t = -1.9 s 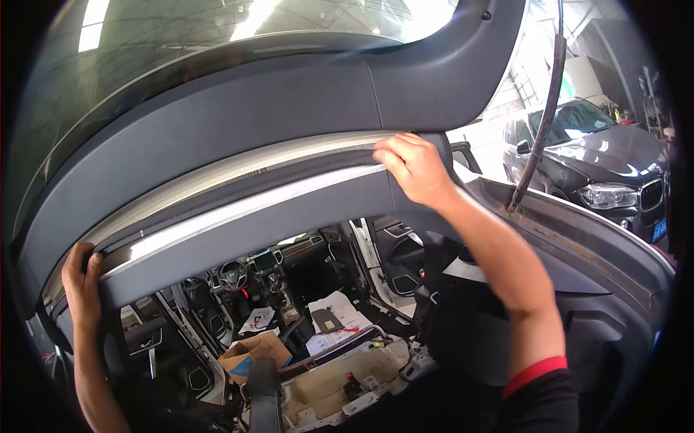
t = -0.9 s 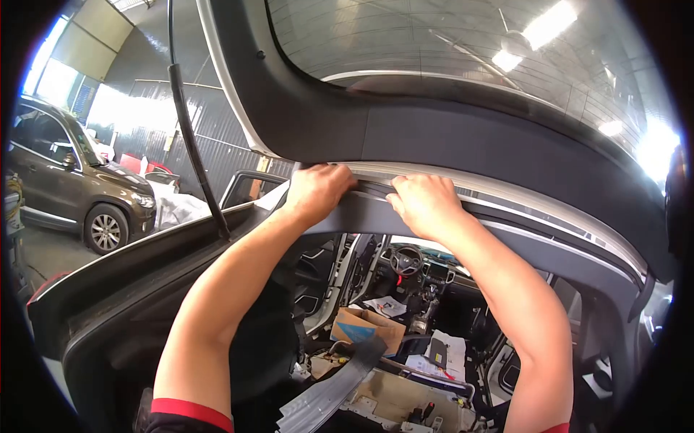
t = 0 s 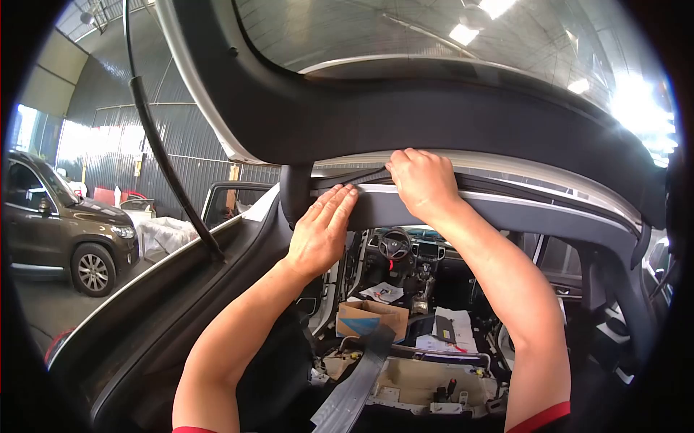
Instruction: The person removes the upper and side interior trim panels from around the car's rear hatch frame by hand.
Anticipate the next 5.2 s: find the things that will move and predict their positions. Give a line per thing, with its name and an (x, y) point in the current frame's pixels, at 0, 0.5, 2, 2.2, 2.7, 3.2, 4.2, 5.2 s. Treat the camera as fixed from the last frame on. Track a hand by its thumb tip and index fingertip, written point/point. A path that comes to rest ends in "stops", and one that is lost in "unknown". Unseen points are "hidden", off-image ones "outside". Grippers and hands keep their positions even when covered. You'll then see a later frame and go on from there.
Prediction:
black rubber weatherstrip seal: (468, 182) (471, 185) (435, 193) (431, 189) (427, 194) (433, 189) (435, 196) (403, 217)
left hand: (340, 221)/(353, 192) (341, 198)/(354, 185) (353, 199)/(356, 186) (344, 196)/(351, 184) (348, 196)/(351, 183) (349, 204)/(347, 180) (354, 206)/(354, 186) (338, 212)/(334, 198)
right hand: (391, 166)/(400, 168) (393, 176)/(398, 175) (358, 238)/(359, 226) (350, 242)/(351, 229) (351, 242)/(348, 230) (348, 238)/(348, 229) (354, 228)/(347, 210) (330, 46)/(330, 46)

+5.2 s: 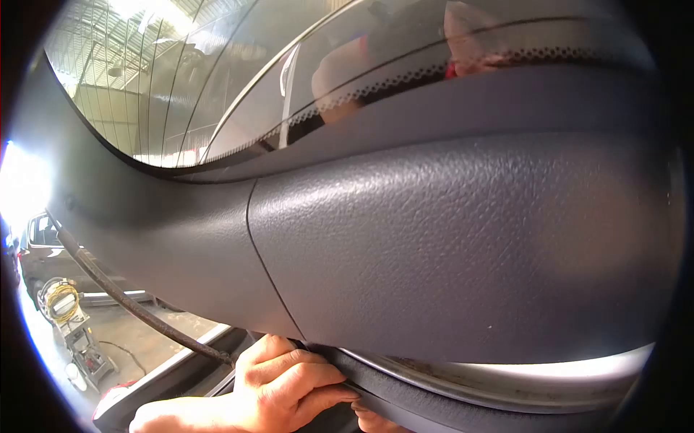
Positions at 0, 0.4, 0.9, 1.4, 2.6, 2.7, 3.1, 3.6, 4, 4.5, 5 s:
black rubber weatherstrip seal: (477, 417) (507, 397) (530, 360) (562, 278) (603, 221) (601, 221) (595, 225) (597, 212) (605, 215) (612, 215) (602, 229)
left hand: (351, 389)/(339, 374) (363, 397)/(346, 375) (371, 413)/(337, 395) (367, 403)/(319, 389) (333, 396)/(351, 368) (336, 391)/(352, 368) (349, 398)/(363, 375) (385, 425)/(394, 389) outside/(477, 410) outside/(562, 429) outside
right hand: (317, 9)/(326, 11) (374, 397)/(383, 363) (375, 411)/(382, 384) (366, 397)/(378, 392) (376, 400)/(380, 398) (377, 400)/(381, 399) (377, 400)/(381, 401) (370, 410)/(383, 408) (385, 394)/(399, 362) (397, 352)/(395, 332) (376, 358)/(393, 337)

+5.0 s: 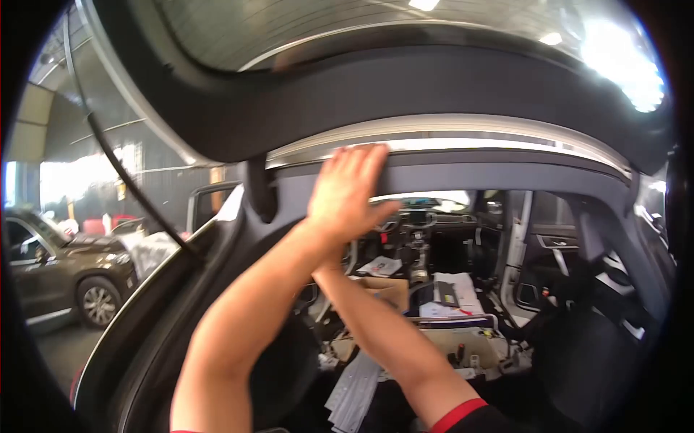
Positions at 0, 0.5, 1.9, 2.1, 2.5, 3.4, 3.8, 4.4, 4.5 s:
black rubber weatherstrip seal: (445, 157) (451, 155) (461, 153) (461, 153) (481, 155) (490, 153) (508, 153) (529, 156) (534, 157)
left hand: (392, 203)/(382, 145) (469, 201)/(459, 138) (385, 292)/(386, 260) (540, 280)/(546, 269) (615, 225)/(620, 218) (614, 169)/(614, 160) (613, 172)/(617, 163) (606, 203)/(602, 211) (605, 203)/(601, 209)
right hand: (303, 228)/(310, 214) (309, 203)/(314, 215) (481, 338)/(482, 334) (596, 253)/(597, 249) (627, 184)/(630, 179) (622, 177)/(623, 171) (613, 208)/(625, 179) (618, 199)/(622, 180) (618, 193)/(622, 180)

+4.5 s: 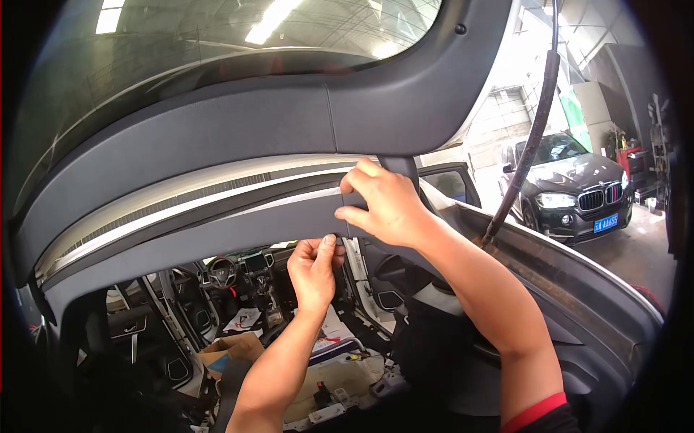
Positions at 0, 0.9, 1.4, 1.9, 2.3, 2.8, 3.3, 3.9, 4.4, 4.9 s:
black rubber weatherstrip seal: (211, 212) (216, 211) (210, 209) (201, 216) (188, 228) (146, 240) (119, 247) (116, 249) (82, 266) (75, 270)
left hand: (330, 235)/(332, 243) (332, 233)/(333, 241) (330, 231)/(335, 241) (328, 238)/(329, 233) (344, 240)/(345, 250) (346, 234)/(349, 243) (230, 329)/(224, 316) (54, 294)/(45, 278) (87, 373)/(76, 360) (91, 393)/(87, 386)
right hand: (343, 215)/(351, 191) (354, 185)/(342, 165) (315, 220)/(321, 170) (257, 240)/(274, 189) (200, 263)/(208, 209) (131, 290)/(123, 240) (225, 240)/(223, 205) (76, 294)/(73, 262) (47, 308)/(37, 289) (40, 288)/(43, 284)

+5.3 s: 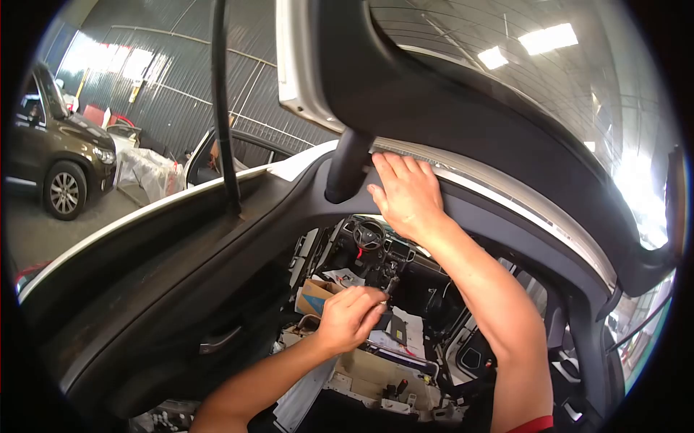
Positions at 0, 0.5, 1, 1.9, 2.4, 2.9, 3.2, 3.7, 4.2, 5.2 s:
black rubber weatherstrip seal: (488, 205) (470, 196) (460, 191) (467, 194) (469, 193) (473, 198) (466, 196) (469, 196) (460, 194) (466, 198)
left hand: (379, 305)/(381, 295) (314, 177)/(300, 161) (311, 181)/(305, 168) (318, 171)/(312, 165) (323, 170)/(316, 158) (323, 161)/(316, 149) (323, 164)/(319, 155) (322, 159)/(318, 156) (325, 162)/(317, 157) (325, 165)/(329, 146)
right hand: (376, 187)/(386, 157) (457, 206)/(467, 184) (374, 172)/(383, 155) (369, 168)/(375, 157) (370, 167)/(377, 156) (370, 166)/(376, 157) (370, 162)/(374, 154) (330, 209)/(329, 170) (332, 213)/(336, 167) (312, 215)/(325, 186)

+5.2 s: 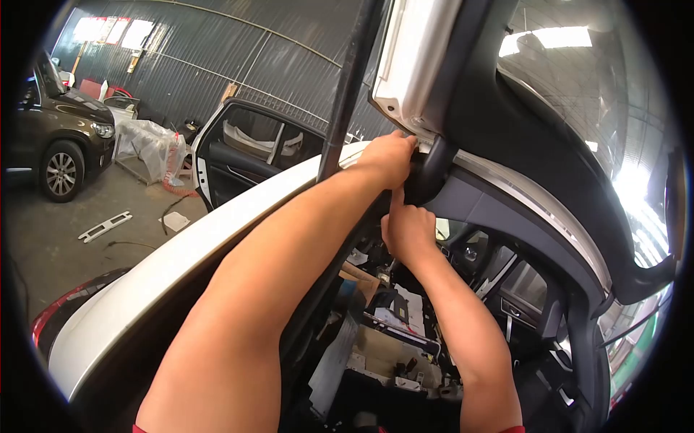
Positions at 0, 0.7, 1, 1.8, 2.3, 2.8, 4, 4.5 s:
black rubber weatherstrip seal: (520, 212) (525, 211) (525, 214) (530, 215) (494, 202) (494, 202) (585, 267) (593, 277)
left hand: (404, 168)/(406, 147) (410, 164)/(406, 151) (400, 155)/(399, 144) (409, 152)/(413, 143) (384, 186)/(401, 153) (546, 317)/(554, 308) (601, 312)/(609, 308) (598, 331)/(595, 320)
right hand: (389, 218)/(402, 188) (387, 220)/(403, 187) (386, 221)/(403, 185) (387, 221)/(402, 187) (468, 294)/(471, 273) (594, 329)/(596, 326) (592, 329)/(597, 321) (599, 325)/(602, 319)

